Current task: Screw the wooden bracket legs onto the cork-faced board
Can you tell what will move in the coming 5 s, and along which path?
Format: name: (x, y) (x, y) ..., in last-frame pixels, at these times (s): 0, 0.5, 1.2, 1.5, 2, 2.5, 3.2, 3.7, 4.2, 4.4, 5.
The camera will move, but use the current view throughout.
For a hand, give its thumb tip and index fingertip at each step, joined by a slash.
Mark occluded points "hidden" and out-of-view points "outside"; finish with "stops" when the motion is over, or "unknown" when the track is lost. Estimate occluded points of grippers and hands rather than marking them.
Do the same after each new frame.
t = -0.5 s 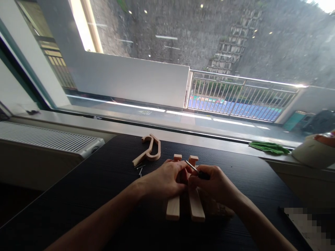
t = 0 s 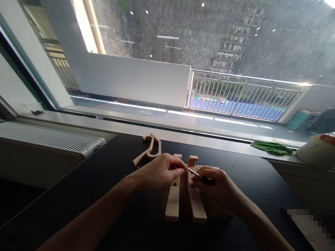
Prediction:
black-handled screwdriver: (201, 177) (202, 178) (201, 181) (200, 183) (197, 187) (200, 186) (235, 179) (213, 179) (210, 177) (209, 176) (202, 170)
left hand: (187, 172)/(191, 176) (188, 183)/(191, 188) (185, 170)/(187, 176) (191, 182)/(196, 185) (192, 190)/(192, 190) (193, 183)/(195, 189) (196, 187)/(196, 189) (197, 187)/(197, 188) (197, 187)/(196, 188) (197, 187)/(197, 187) (196, 187)/(195, 190)
right hand: (195, 180)/(194, 185) (197, 181)/(196, 184) (197, 184)/(195, 187) (197, 185)/(191, 184) (196, 189)/(192, 190) (200, 188)/(192, 188) (230, 183)/(223, 180) (214, 182)/(208, 184) (213, 180)/(209, 187) (211, 181)/(206, 186) (208, 172)/(197, 171)

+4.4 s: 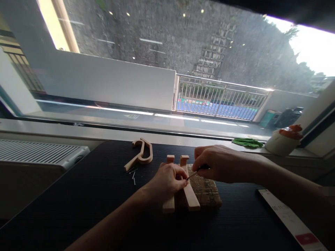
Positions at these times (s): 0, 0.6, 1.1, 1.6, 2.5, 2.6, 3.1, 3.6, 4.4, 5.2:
black-handled screwdriver: (199, 169) (192, 165) (192, 164) (192, 164) (191, 164) (191, 164) (192, 165) (193, 161) stops
left hand: (189, 182)/(189, 183) (189, 182)/(188, 185) (189, 181)/(189, 185) (191, 181)/(190, 184) (190, 181)/(189, 182) (189, 179)/(189, 177) (198, 169)/(197, 169) (196, 170)/(196, 172) (200, 168)/(197, 173) (200, 168)/(197, 176)
right hand: (201, 173)/(197, 178) (198, 166)/(188, 166) (194, 163)/(190, 161) (195, 164)/(193, 161) (194, 162)/(195, 161) (194, 162)/(195, 162) (196, 160)/(194, 158) (199, 158)/(195, 157) (199, 157)/(192, 155) (200, 156)/(192, 157)

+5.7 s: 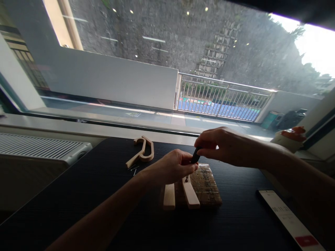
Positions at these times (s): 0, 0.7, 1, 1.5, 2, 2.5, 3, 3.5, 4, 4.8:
right hand: (201, 153)/(197, 153) (202, 153)/(193, 154) (201, 156)/(192, 153) (202, 155)/(191, 153) (202, 156)/(193, 155) (201, 156)/(193, 157) (199, 157)/(196, 157) (199, 157)/(193, 155) (199, 156)/(188, 153) (198, 158)/(194, 155)

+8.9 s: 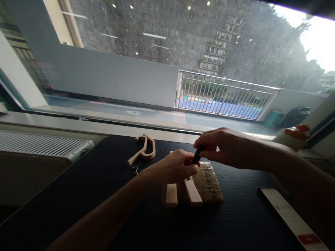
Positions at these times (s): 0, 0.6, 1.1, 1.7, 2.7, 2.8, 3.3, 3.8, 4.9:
left hand: (199, 169)/(202, 172) (203, 169)/(198, 174) (202, 170)/(201, 173) (202, 169)/(201, 172) (204, 169)/(202, 172) (203, 169)/(201, 173) (203, 170)/(201, 172) (205, 168)/(202, 173) (204, 164)/(199, 171)
right hand: (203, 155)/(196, 154) (200, 159)/(192, 152) (203, 157)/(194, 156) (201, 156)/(196, 155) (202, 157)/(197, 157) (201, 157)/(202, 158) (200, 160)/(198, 155) (206, 160)/(198, 161) (203, 153)/(198, 153)

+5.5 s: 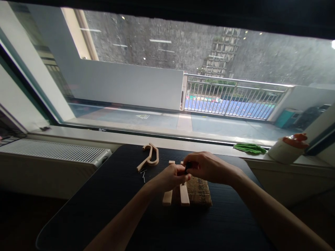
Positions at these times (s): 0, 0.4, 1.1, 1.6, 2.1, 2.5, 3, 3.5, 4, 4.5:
left hand: (191, 178)/(188, 182) (182, 183)/(185, 183) (181, 185)/(183, 186) (183, 184)/(184, 185) stops
right hand: (189, 171)/(184, 168) (191, 166)/(186, 168) (187, 169)/(188, 170) (185, 169)/(183, 170) (183, 169)/(191, 169) (185, 169)/(188, 167) (185, 168)/(183, 166) (186, 165)/(183, 164) (187, 165)/(187, 166) (183, 167)/(186, 166)

